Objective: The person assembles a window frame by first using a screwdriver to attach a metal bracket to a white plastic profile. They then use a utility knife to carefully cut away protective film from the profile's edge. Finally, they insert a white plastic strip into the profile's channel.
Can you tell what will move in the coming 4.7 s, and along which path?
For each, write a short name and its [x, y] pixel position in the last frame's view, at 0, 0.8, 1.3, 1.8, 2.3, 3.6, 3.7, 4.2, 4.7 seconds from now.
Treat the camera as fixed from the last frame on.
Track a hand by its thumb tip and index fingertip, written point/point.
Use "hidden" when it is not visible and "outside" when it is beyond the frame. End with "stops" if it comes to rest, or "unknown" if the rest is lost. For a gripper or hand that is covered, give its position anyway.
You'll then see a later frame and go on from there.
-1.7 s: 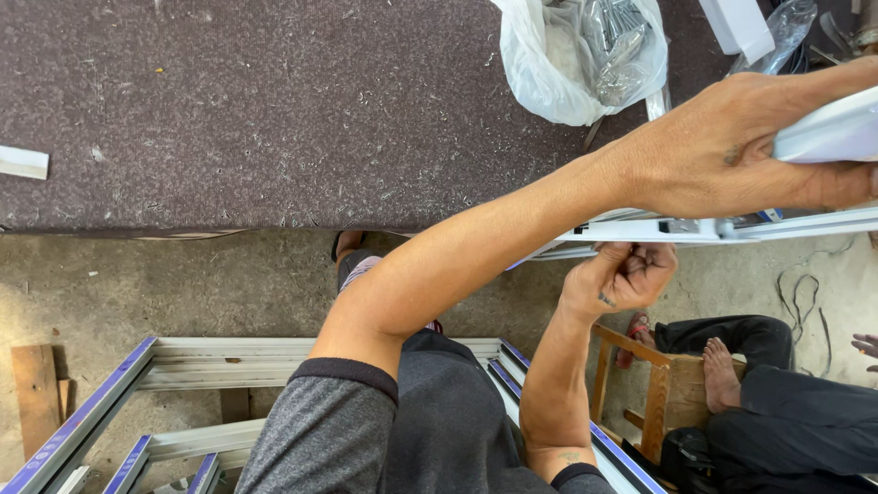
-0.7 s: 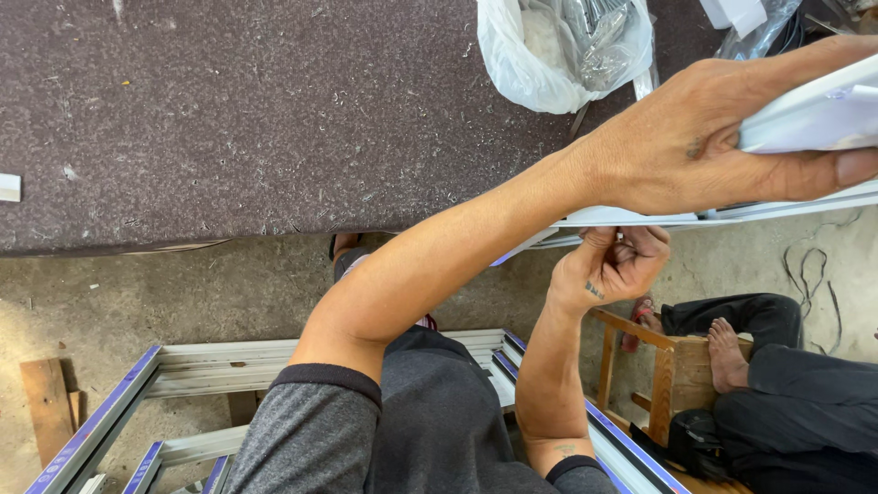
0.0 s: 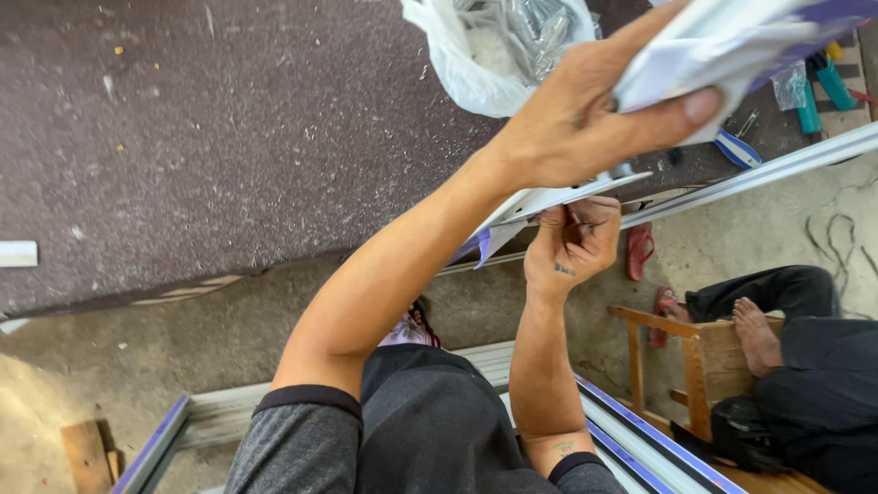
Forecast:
white window frame with purple film: [700, 66] [545, 70] [488, 105] [476, 113] [476, 104] [562, 77] [569, 73] [581, 76] [579, 84]
white window latch handle: [573, 196] [519, 191] [494, 210] [501, 210] [498, 206] [514, 195] [504, 192] [581, 233] [593, 207]
left hand: [689, 125]/[701, 9] [548, 112]/[569, 75] [459, 158]/[507, 71] [442, 175]/[477, 38] [467, 148]/[488, 84] [537, 108]/[563, 52] [544, 101]/[572, 40] [572, 85]/[587, 43] [572, 109]/[587, 62]
right hand: [554, 196]/[571, 204] [500, 212]/[526, 201] [465, 232]/[498, 222] [477, 223]/[505, 220] [484, 217]/[508, 219] [500, 206]/[526, 198] [501, 206]/[524, 200] [552, 235]/[562, 224] [593, 205]/[602, 199]

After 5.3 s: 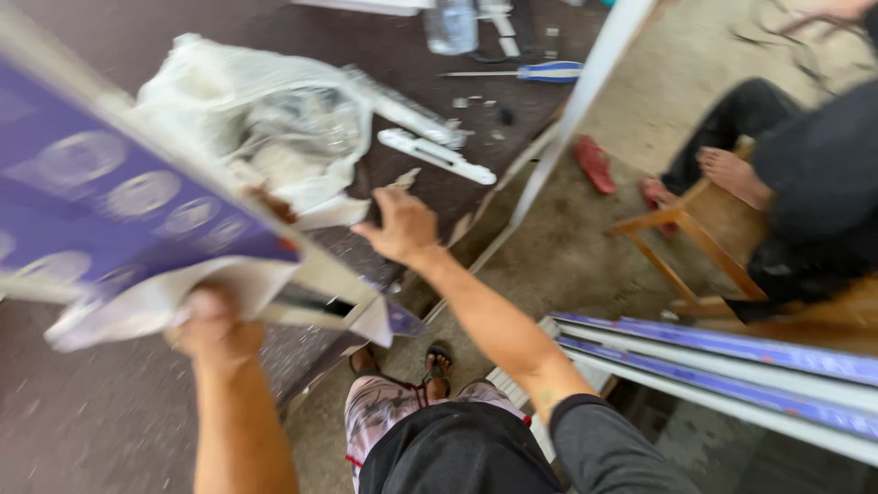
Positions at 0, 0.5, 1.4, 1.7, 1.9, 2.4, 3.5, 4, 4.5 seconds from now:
white window frame with purple film: [233, 254] [243, 263] [200, 226] [259, 197] [258, 208] [263, 204] [228, 215] [234, 190] [264, 199]
thin dark metal file: [365, 187] [428, 247] [405, 307] [395, 333] [378, 318] [361, 326] [336, 301] [355, 306] [358, 316]
left hand: [210, 302]/[221, 219] [191, 288]/[207, 218] [164, 200]/[161, 171] [235, 173]/[256, 133] [241, 192]/[272, 146] [243, 198]/[257, 149] [207, 221]/[205, 147] [237, 196]/[217, 148] [255, 197]/[262, 145]
right hand: [363, 210]/[383, 176] [422, 258]/[407, 235] [428, 359]/[410, 327] [419, 339]/[402, 310] [403, 331]/[388, 301] [382, 340]/[365, 307] [369, 335]/[355, 310] [372, 329]/[354, 302] [383, 318]/[366, 295]

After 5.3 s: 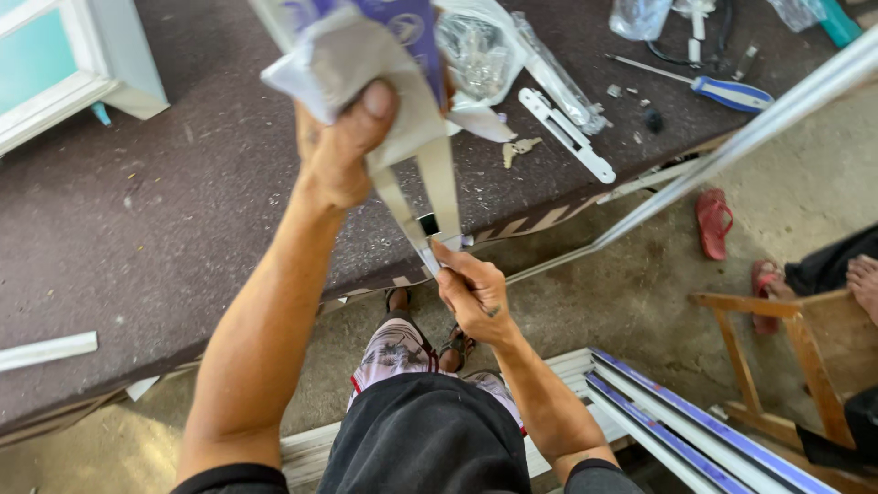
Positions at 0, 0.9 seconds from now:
white window frame with purple film: [398, 117] [421, 115]
left hand: [386, 116]/[418, 45] [419, 108]/[442, 71]

